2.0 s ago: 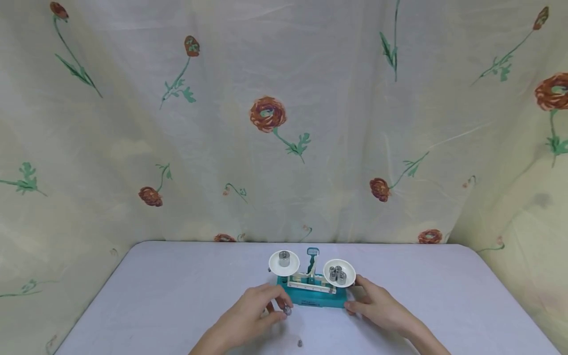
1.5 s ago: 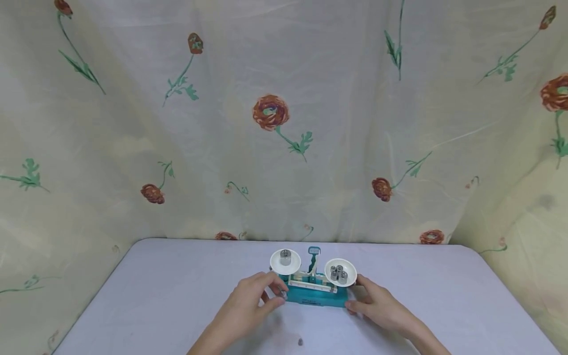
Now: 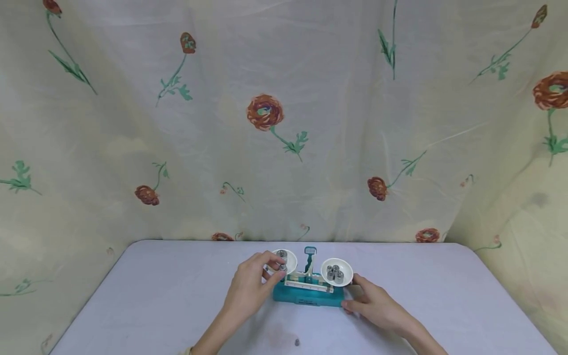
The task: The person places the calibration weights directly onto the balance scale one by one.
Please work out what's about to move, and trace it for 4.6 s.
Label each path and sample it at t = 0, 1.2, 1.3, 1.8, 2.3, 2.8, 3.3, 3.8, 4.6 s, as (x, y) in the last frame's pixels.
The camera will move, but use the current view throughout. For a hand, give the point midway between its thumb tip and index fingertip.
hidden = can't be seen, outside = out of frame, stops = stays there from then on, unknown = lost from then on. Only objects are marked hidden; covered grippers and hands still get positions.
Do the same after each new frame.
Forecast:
left hand: (292, 263) (289, 267) (289, 267) (288, 269) (293, 275) (307, 302) (311, 325) (310, 332) (305, 334)

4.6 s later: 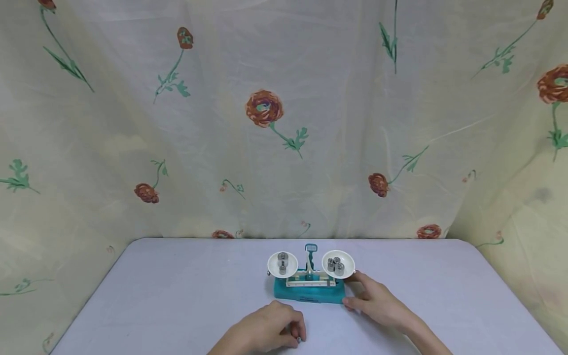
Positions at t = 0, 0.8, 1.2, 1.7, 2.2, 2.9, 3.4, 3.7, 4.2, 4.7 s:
tiny silver calibration weight: (299, 338) (299, 339) (299, 334) (297, 317) (288, 297) (274, 269) stops
left hand: (307, 331) (307, 332) (307, 326) (305, 311) (297, 290) (282, 264) (283, 258) (284, 259) (283, 260) (286, 264)

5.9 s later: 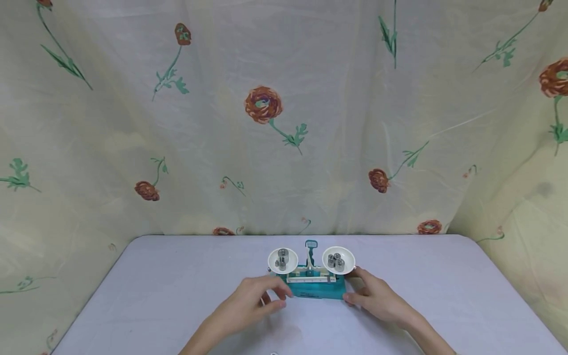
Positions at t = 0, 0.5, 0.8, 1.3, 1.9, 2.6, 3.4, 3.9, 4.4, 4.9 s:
silver knobbed calibration weight: (274, 354) (274, 354) (274, 354) (274, 354) (274, 353) (276, 353) (281, 337) (284, 316) (286, 296) (285, 274)
left hand: (295, 293) (292, 321) (288, 334) (287, 341) (286, 347) (286, 344) (289, 328) (295, 311) (296, 291) (295, 270)

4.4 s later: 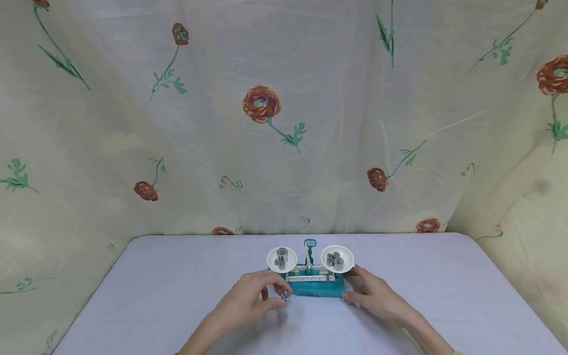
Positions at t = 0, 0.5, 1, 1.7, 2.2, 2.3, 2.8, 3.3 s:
silver knobbed calibration weight: (285, 295) (284, 273) (286, 261) stops
left hand: (295, 290) (294, 270) (295, 257) (298, 254) (300, 254) (299, 254) (295, 252) (287, 254)

